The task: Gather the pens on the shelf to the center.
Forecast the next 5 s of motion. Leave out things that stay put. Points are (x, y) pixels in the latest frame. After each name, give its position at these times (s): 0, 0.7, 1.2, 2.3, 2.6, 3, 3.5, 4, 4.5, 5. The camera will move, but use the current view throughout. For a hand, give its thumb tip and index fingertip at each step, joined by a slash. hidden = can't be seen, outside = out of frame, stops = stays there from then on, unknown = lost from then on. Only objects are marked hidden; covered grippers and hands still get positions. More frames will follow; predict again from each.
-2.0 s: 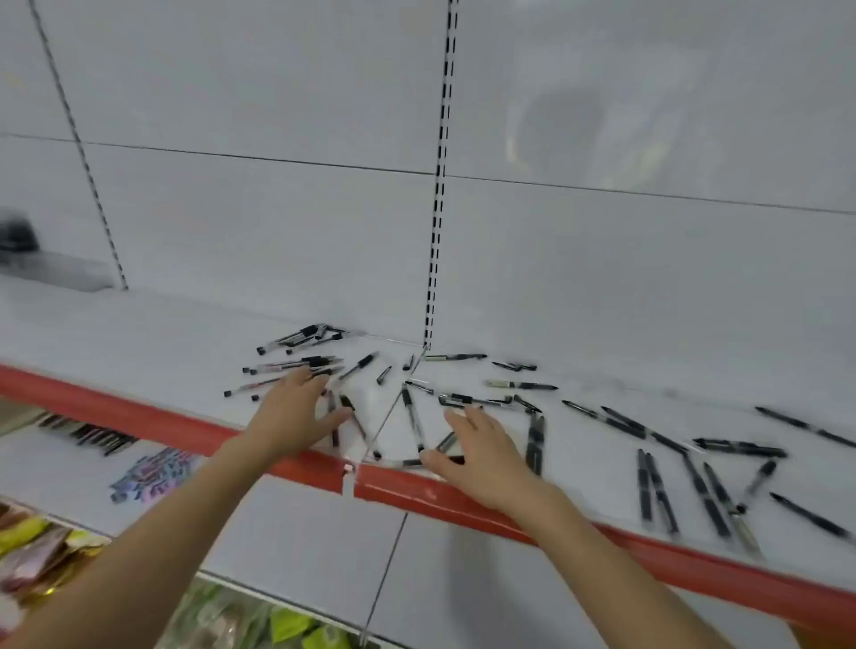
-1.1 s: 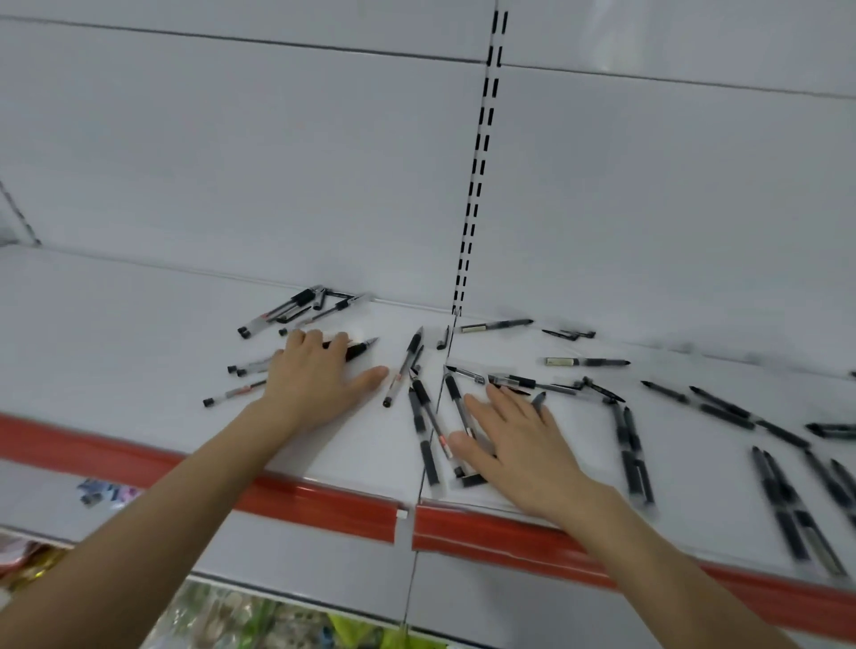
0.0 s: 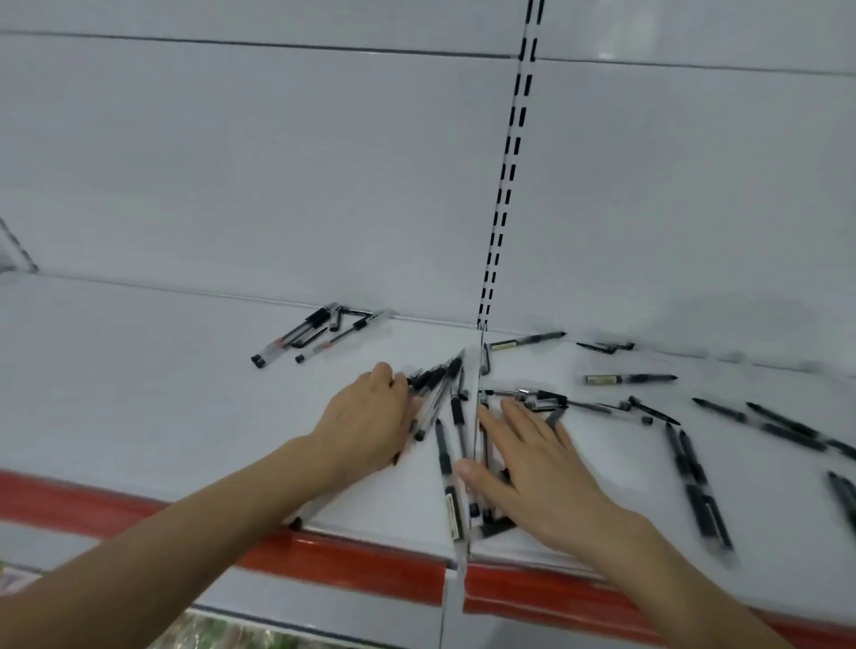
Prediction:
pile of black pens: (448, 422) (412, 413) (426, 408) (504, 433) (573, 438) (579, 421) (623, 435) (652, 430) (654, 425) (677, 441)
left hand: (420, 387)/(399, 392) (390, 340)/(380, 313) (440, 332)/(431, 331) (518, 455)/(515, 380) (578, 414)/(565, 371) (546, 405)/(489, 354) (625, 435)/(565, 369) (683, 415)/(625, 366) (660, 373)/(600, 360) (699, 443)/(630, 370)
right hand: (462, 462)/(473, 396) (408, 441)/(436, 381) (417, 435)/(450, 380) (505, 477)/(550, 413) (574, 445)/(607, 397) (616, 457)/(634, 397) (649, 456)/(657, 388) (669, 457)/(678, 401) (669, 454)/(677, 399) (764, 477)/(783, 429)

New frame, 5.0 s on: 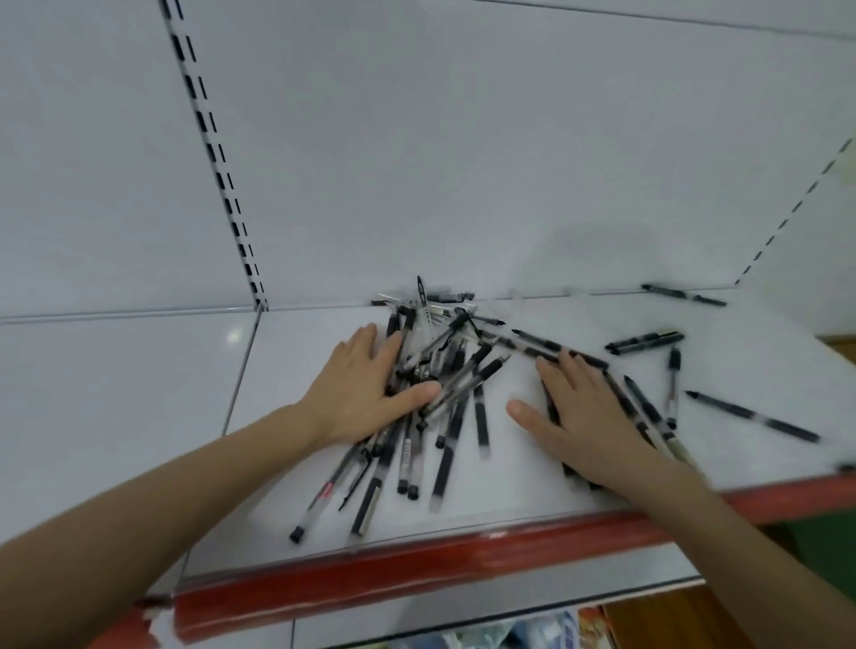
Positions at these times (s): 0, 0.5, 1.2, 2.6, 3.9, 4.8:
pile of black pens: (428, 388) (477, 411) (521, 391) (557, 384) (551, 386) (567, 389)
black pen: (753, 416) (753, 416) (725, 410) (661, 399) hidden hidden
black pen: (683, 294) (683, 294) (683, 294) (683, 294) (683, 294) (643, 297)
left hand: (441, 387)/(403, 326) (479, 381)/(443, 337) (556, 405)/(497, 335) (591, 367)/(529, 321) (583, 394)/(528, 339) (583, 368)/(523, 322)
right hand: (502, 402)/(532, 353) (557, 374)/(580, 335) (675, 394)/(681, 380) (831, 433)/(825, 460) (635, 396)/(639, 408) (655, 291)/(656, 321)

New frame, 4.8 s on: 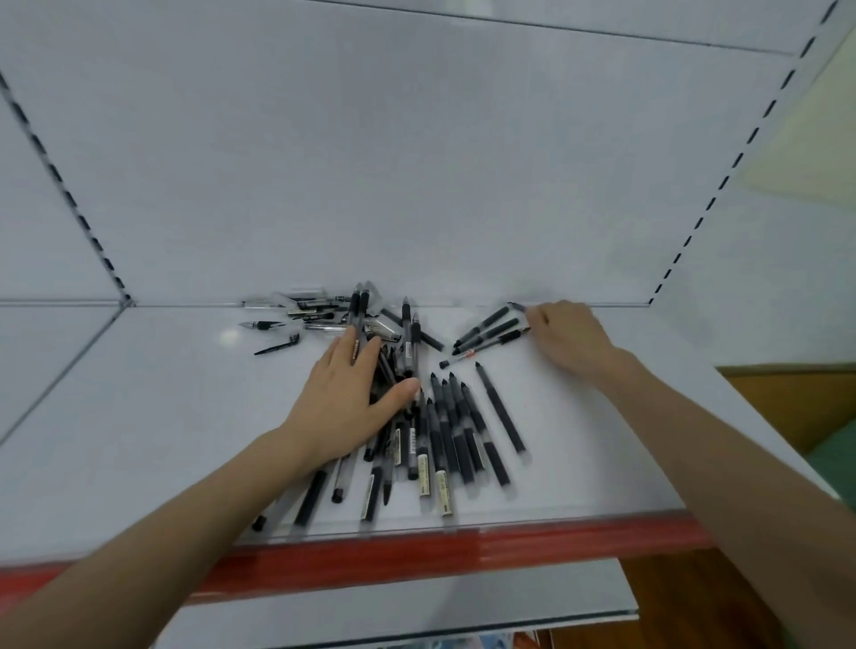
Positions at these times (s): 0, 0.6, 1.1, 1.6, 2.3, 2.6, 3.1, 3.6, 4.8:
pile of black pens: (408, 401) (395, 391) (402, 400) (388, 399) (384, 402) (383, 395) (391, 383) (392, 366) (402, 375)
left hand: (415, 381)/(379, 329) (336, 313)/(307, 304) (305, 312)/(302, 299) (328, 328)/(302, 357) (352, 406)/(338, 320) (367, 461)/(337, 346) (385, 485)/(361, 351) (380, 461)/(373, 354) (390, 363)/(368, 318)
right hand: (536, 304)/(541, 336) (441, 310)/(445, 336) (465, 363)/(479, 335) (428, 357)/(449, 340) (408, 373)/(442, 328) (395, 439)/(429, 355) (397, 464)/(420, 358) (401, 441)/(418, 351) (422, 325)/(431, 307)

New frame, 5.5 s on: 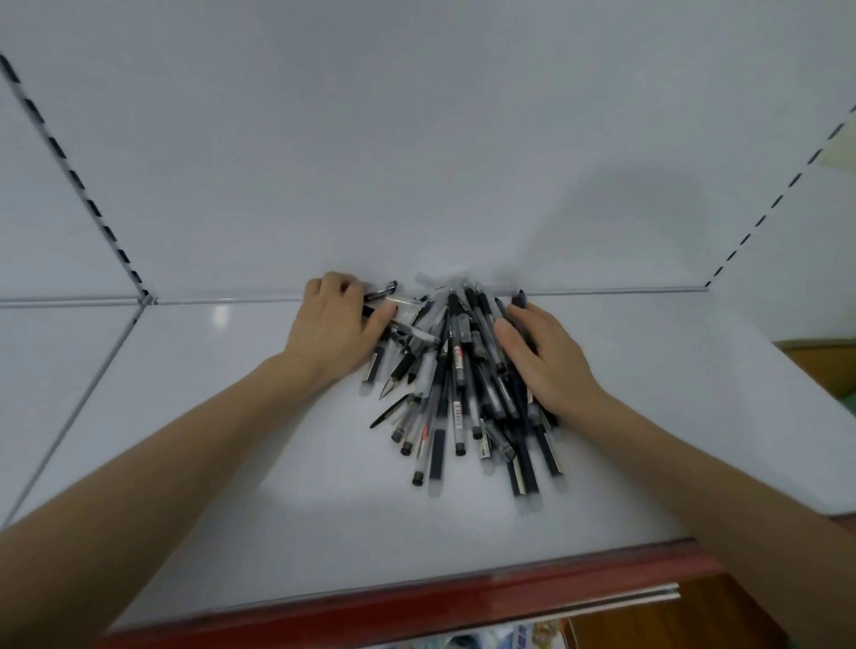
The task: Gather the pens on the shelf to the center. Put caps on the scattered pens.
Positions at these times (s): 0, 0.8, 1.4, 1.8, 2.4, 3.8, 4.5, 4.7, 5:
clear pen with black grip: hidden (487, 325) (466, 291) (589, 355) (589, 357) (623, 331) (630, 357) (662, 412) (533, 431)
dark gel pen with label: hidden hidden (637, 416) (637, 416) (637, 416) (637, 416) (637, 416) (639, 407) (640, 397)
clear pen cap with black clip: hidden hidden hidden (398, 332) (424, 330) (511, 299) (554, 302) (572, 326) (525, 327)
left hand: (394, 298)/(364, 290) (357, 360)/(353, 345) (352, 341)/(354, 338) (392, 331)/(418, 323) (417, 332)/(417, 329) (483, 292)/(503, 285) (544, 292)/(549, 277) (559, 316)/(578, 305) (517, 319)/(525, 315)
right hand: (498, 318)/(495, 304) (465, 308)/(466, 316) (432, 268)/(437, 279) (557, 335)/(562, 348) (560, 341)/(564, 355) (578, 339)/(582, 351) (578, 357)/(585, 381) (603, 359)/(606, 394) (625, 393)/(641, 388)

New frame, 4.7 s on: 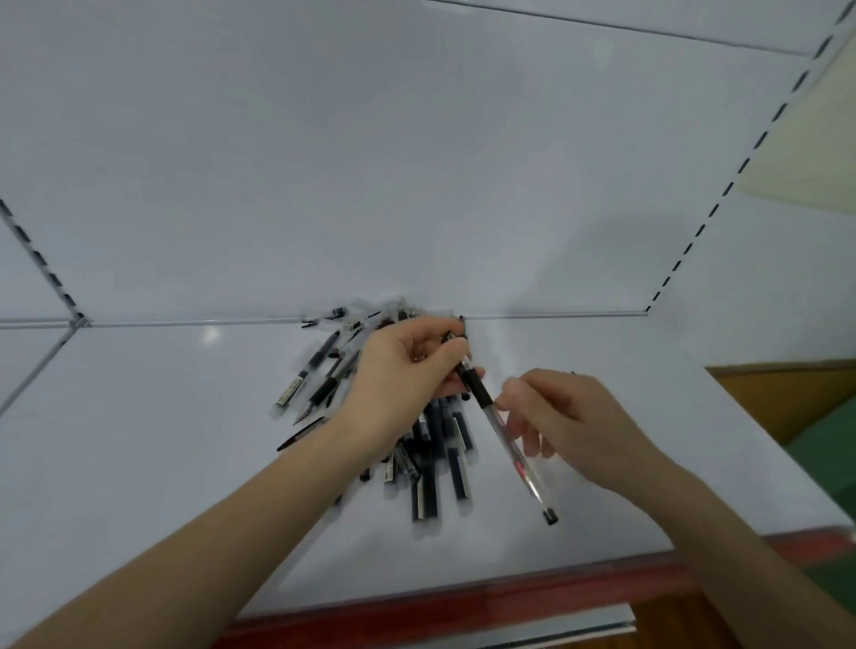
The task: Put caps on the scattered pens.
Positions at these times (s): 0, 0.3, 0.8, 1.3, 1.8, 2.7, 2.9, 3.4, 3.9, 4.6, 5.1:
clear pen with black grip: (503, 432) (399, 451) (109, 518) (110, 473) stops
dark gel pen with label: (555, 429) (568, 419) (419, 394) (296, 379) (196, 386) (256, 346) (242, 364) (207, 390) (111, 436) (101, 459) (101, 459)
clear pen cap with black clip: (456, 348) (421, 349) (297, 378) (182, 404) stops
translucent pen cap: hidden hidden hidden hidden (286, 320) (295, 278) (284, 284) (255, 340) (141, 407) hidden hidden
left hand: (462, 339)/(476, 328) (425, 341)/(435, 337) (193, 378)/(208, 375) (294, 342)/(304, 352) (217, 346)/(235, 361) (287, 349)/(300, 342) (279, 363)/(299, 332) (246, 377)/(264, 363) (122, 421)/(133, 405) (259, 358)/(267, 361) (292, 368)/(291, 376)
right hand: (505, 380)/(508, 416) (549, 415)/(568, 410) (401, 377)/(401, 374) (293, 377)/(285, 368) (311, 328)/(309, 329) (311, 297)/(296, 290) (306, 294)/(296, 272) (286, 315)/(265, 305) (332, 351)/(326, 353) (294, 406)/(298, 399) (333, 371)/(335, 369)

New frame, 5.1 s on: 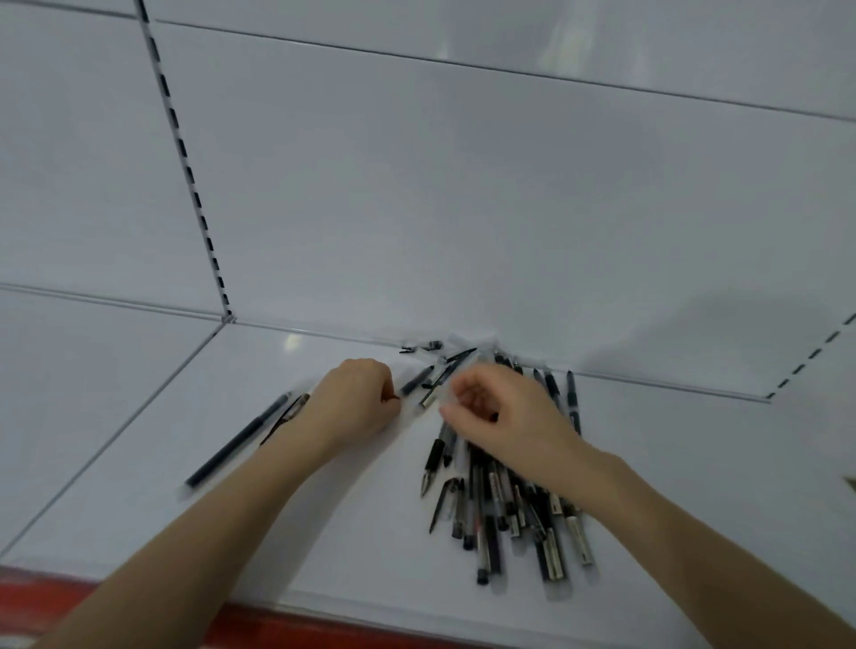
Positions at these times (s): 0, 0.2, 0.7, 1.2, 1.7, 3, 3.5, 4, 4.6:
dark gel pen with label: (405, 389) (395, 377) (426, 406) (463, 437) (449, 428) (242, 429) (225, 443) stops
clear pen with black grip: (443, 439) (443, 439) (443, 439) hidden hidden (444, 439) (439, 449) (540, 395) (540, 390)
translucent pen cap: (449, 395) (490, 359) (508, 339) (565, 358) (543, 370) (275, 400) stops
clear pen cap with black clip: hidden hidden hidden hidden hidden (406, 353) (406, 353) (433, 351) (451, 364)
left hand: (391, 390)/(388, 397) (382, 382)/(382, 384) (438, 408)/(453, 412) (474, 445)/(494, 447) (467, 434)/(487, 431) (212, 430)/(225, 411) (336, 389)/(347, 382) (432, 363)/(421, 372) (454, 376)/(452, 369)
right hand: (437, 402)/(439, 401) (486, 349)/(495, 345) (520, 324)/(521, 313) (558, 356)/(561, 322) (546, 359)/(545, 361) (438, 441)/(422, 435) (426, 460)/(415, 447) (534, 371)/(534, 375) (522, 388)/(515, 394)

